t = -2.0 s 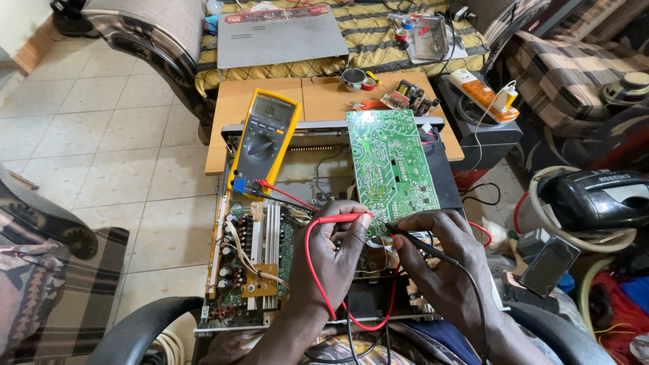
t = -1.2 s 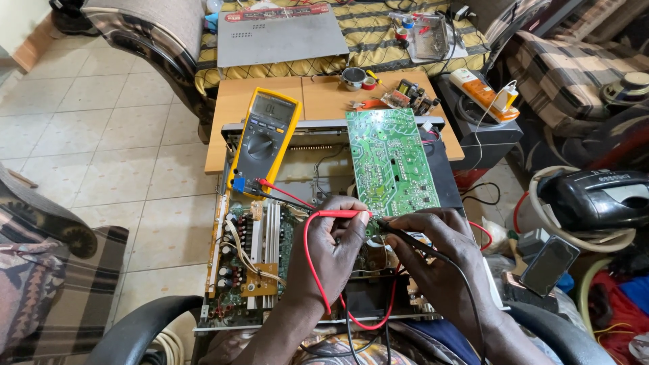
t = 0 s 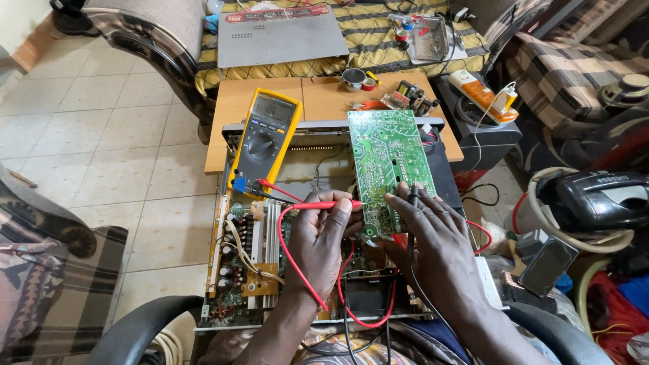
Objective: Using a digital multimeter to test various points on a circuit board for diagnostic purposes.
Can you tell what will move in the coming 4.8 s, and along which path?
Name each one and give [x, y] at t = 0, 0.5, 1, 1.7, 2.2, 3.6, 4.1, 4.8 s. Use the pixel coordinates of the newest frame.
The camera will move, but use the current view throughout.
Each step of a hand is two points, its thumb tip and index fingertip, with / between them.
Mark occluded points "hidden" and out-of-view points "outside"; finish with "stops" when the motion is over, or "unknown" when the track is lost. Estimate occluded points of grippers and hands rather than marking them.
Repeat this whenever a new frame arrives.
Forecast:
green circuit board: [392, 170] [406, 154] [422, 155] [424, 154] [422, 154] [390, 174] stops
black multimeter probe: [413, 213] [449, 200] [471, 203] [473, 204] [470, 203] [414, 213] [419, 228] [410, 233]
right hand: [379, 243]/[389, 198] [430, 212]/[425, 184] [451, 204]/[452, 177] [454, 205]/[453, 178] [452, 204]/[452, 178] [381, 245]/[391, 203] [408, 234]/[409, 212] [398, 236]/[392, 218]

